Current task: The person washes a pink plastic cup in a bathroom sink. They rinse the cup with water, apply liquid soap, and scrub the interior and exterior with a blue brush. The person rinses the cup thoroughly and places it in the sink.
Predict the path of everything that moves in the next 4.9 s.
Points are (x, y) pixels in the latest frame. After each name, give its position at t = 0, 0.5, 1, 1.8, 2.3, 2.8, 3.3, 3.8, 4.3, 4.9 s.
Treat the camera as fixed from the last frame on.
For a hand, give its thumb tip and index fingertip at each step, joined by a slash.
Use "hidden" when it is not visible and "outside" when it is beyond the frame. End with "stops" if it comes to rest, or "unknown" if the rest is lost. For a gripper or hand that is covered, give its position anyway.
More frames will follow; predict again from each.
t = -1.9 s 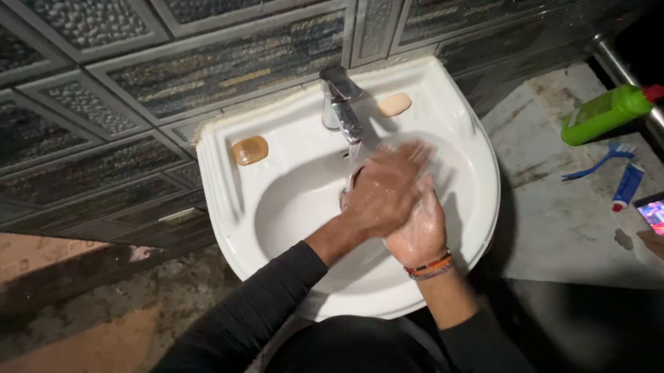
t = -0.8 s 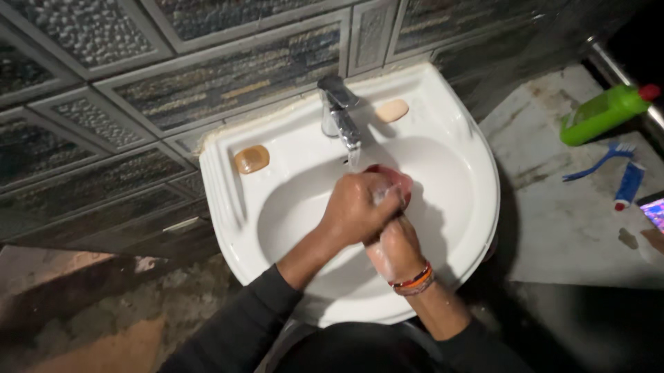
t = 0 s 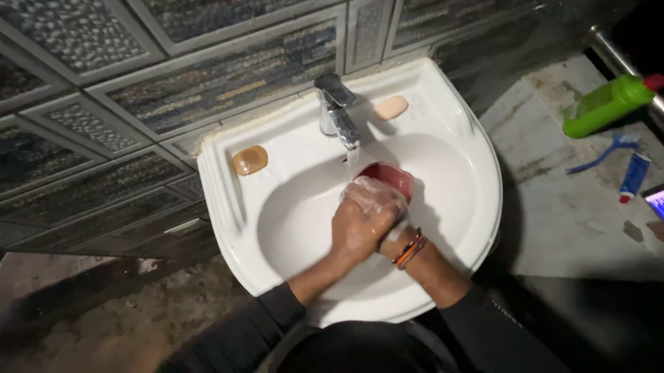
left hand: (399, 216)/(390, 206) (386, 169)/(384, 162) (376, 192)/(377, 187) (334, 144)/(355, 146) (355, 153)/(364, 160) (372, 166)/(373, 171) (334, 150)/(370, 168) (345, 154)/(363, 159) (372, 166)/(369, 168) (347, 153)/(361, 159)
right hand: (356, 199)/(345, 181) (354, 206)/(346, 186) (368, 179)/(360, 172) (341, 156)/(342, 154) (344, 160)/(355, 153) (354, 166)/(371, 153) (355, 163)/(350, 171) (352, 161)/(344, 167) (333, 181)/(368, 162) (351, 157)/(345, 157)

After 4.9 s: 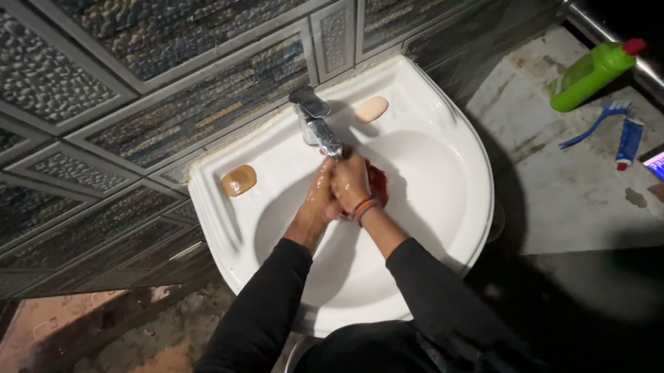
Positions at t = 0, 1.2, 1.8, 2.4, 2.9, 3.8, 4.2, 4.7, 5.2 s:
pink plastic cup: (367, 189) (367, 189) (367, 189) (367, 189) (367, 189) (367, 189) (346, 195) (348, 227) (412, 274)
left hand: (331, 154)/(346, 158) (332, 150)/(338, 152) (360, 197)/(362, 172) (332, 167)/(319, 149) (338, 157)/(342, 154) (330, 160)/(345, 166) (338, 197)/(341, 194) (352, 228)/(359, 217) (409, 163)/(406, 151)
right hand: (336, 158)/(330, 158) (372, 153)/(334, 153) (354, 152)/(336, 155) (343, 135)/(334, 137) (364, 159)/(360, 158) (334, 174)/(330, 178) (397, 178)/(398, 160) (401, 190)/(391, 181) (402, 125)/(375, 109)

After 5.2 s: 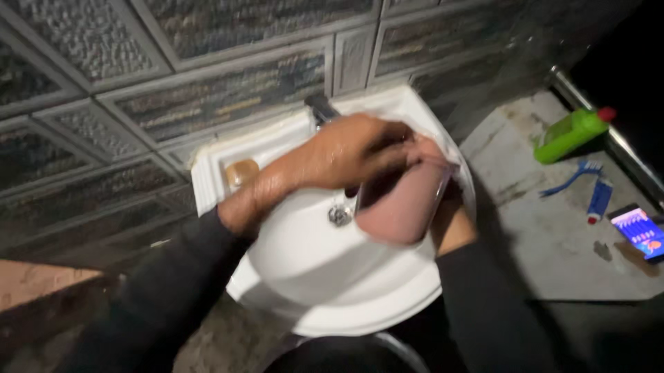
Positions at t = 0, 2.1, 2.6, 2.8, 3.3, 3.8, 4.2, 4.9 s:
pink plastic cup: (405, 197) hidden hidden (472, 64) (361, 216) (333, 230) (325, 227) (335, 189)
peach soap bar: (377, 121) (377, 121) (377, 121) (377, 121) (377, 121) (389, 145) (390, 119) (390, 119)
right hand: (408, 134)/(386, 117) (429, 57)/(456, 31) (428, 51)/(448, 24) (428, 57)/(444, 30) (428, 157)/(431, 145) (404, 148)/(391, 143) (406, 148)/(400, 144) (366, 181)/(367, 170)

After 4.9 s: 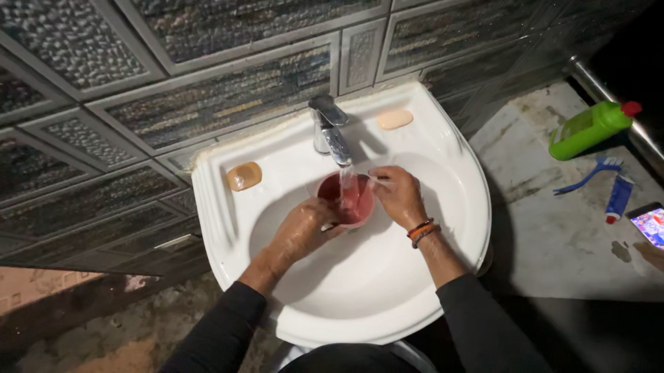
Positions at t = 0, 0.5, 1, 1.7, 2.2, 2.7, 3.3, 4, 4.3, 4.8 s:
pink plastic cup: (345, 201) (357, 255) (365, 287) (276, 248) (332, 299) (418, 252) (349, 209) (347, 220) stops
left hand: (341, 230)/(338, 221) (356, 289)/(356, 277) (348, 330)/(347, 321) (284, 294)/(273, 285) (322, 298)/(317, 286) (391, 213)/(396, 229) (357, 239)/(362, 229) (333, 183)/(339, 172) (317, 224)/(319, 212) (316, 267)/(305, 266)
right hand: (373, 186)/(373, 175) (358, 168)/(349, 167) (333, 188)/(322, 190) (344, 185)/(337, 187) (348, 208)/(322, 211) (448, 228)/(425, 217) (386, 232)/(378, 222) (344, 183)/(335, 177) (343, 175)/(340, 178) (391, 199)/(390, 204)

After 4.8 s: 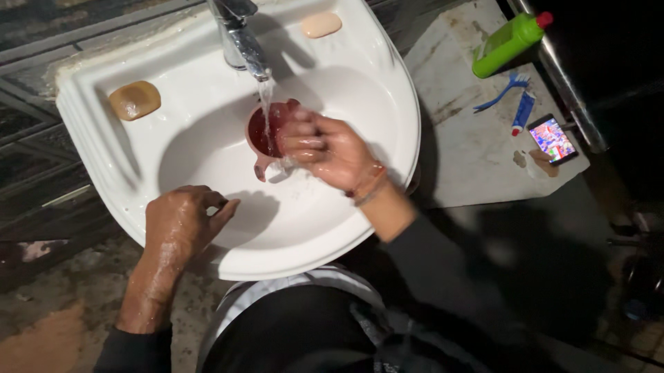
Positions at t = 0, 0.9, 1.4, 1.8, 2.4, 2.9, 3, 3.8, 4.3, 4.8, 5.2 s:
left hand: (234, 204)/(221, 205) (250, 99)/(256, 86) (251, 107)/(257, 95) (256, 115)/(259, 92) (251, 93)/(257, 105) (275, 112)/(258, 90) (273, 112)/(255, 93) (260, 97)/(251, 86) (256, 90)/(263, 100) (299, 124)/(266, 83) (267, 80)/(287, 87)
right hand: (310, 117)/(308, 123) (265, 106)/(254, 89) (264, 106)/(253, 101) (262, 111)/(252, 100) (266, 103)/(255, 94) (279, 88)/(258, 89) (280, 85)/(254, 91) (279, 80)/(238, 89) (308, 84)/(248, 98) (324, 66)/(259, 58) (260, 84)/(257, 60)

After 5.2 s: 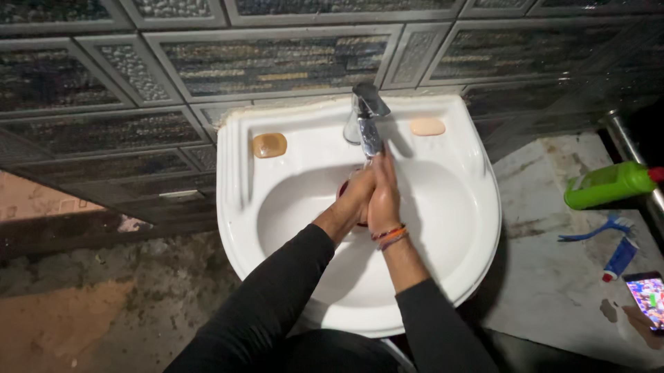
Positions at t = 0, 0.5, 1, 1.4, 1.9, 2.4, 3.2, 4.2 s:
pink plastic cup: (358, 202) (356, 205) (390, 204) (394, 237) (312, 214) (349, 243) (468, 217) (422, 212)
left hand: (379, 158)/(391, 167) (353, 169)/(359, 180) (312, 206)/(310, 198) (327, 271)/(330, 265) (320, 204)/(316, 197) (328, 235)/(330, 241) (378, 249)/(388, 243) (288, 248)/(284, 246)
right hand: (379, 161)/(379, 142) (373, 181)/(380, 167) (415, 203)/(408, 178) (407, 220)/(384, 195) (317, 176)/(316, 169) (343, 214)/(346, 215) (475, 185)/(471, 179) (445, 218)/(455, 190)

